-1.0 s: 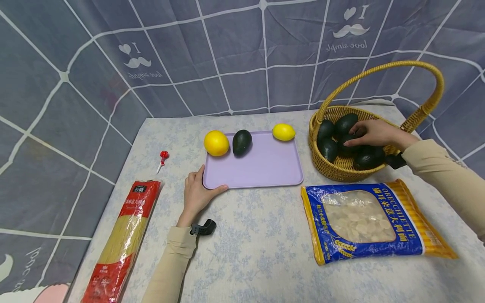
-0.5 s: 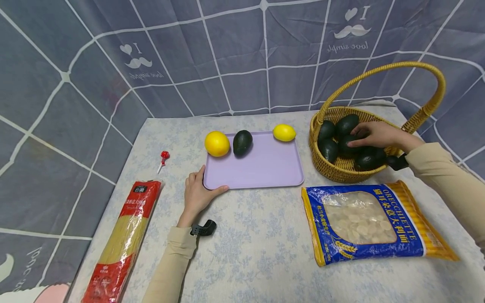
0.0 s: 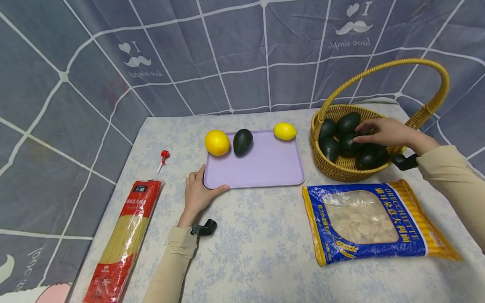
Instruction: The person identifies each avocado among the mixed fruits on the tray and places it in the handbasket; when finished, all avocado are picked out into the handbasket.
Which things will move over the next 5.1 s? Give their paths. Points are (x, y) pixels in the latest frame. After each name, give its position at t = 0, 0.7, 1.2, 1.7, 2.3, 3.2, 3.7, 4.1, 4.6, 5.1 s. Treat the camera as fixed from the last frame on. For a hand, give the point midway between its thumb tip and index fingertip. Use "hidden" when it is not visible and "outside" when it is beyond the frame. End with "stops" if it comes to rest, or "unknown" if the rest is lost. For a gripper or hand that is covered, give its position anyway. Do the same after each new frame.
dark green avocado: (242, 142) (242, 142) (242, 142) (242, 142) (242, 142) (242, 142) (242, 142) (242, 142) (244, 150) (251, 154)
right hand: (354, 135) (362, 121) (326, 125) (285, 125) (248, 129) (236, 132) (235, 134) (235, 136) (237, 144) (243, 150)

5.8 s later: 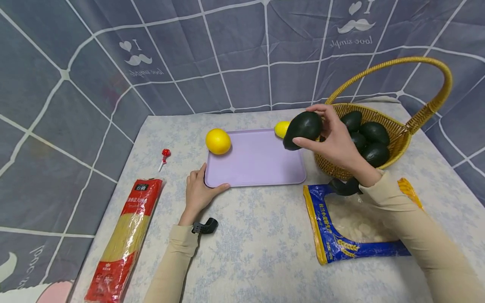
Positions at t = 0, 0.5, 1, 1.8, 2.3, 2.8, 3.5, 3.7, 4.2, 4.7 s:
dark green avocado: (302, 130) (358, 122) (366, 132) (362, 143) (362, 150) (358, 154) stops
right hand: (300, 126) (360, 115) (370, 123) (357, 140) (357, 146) (354, 148) stops

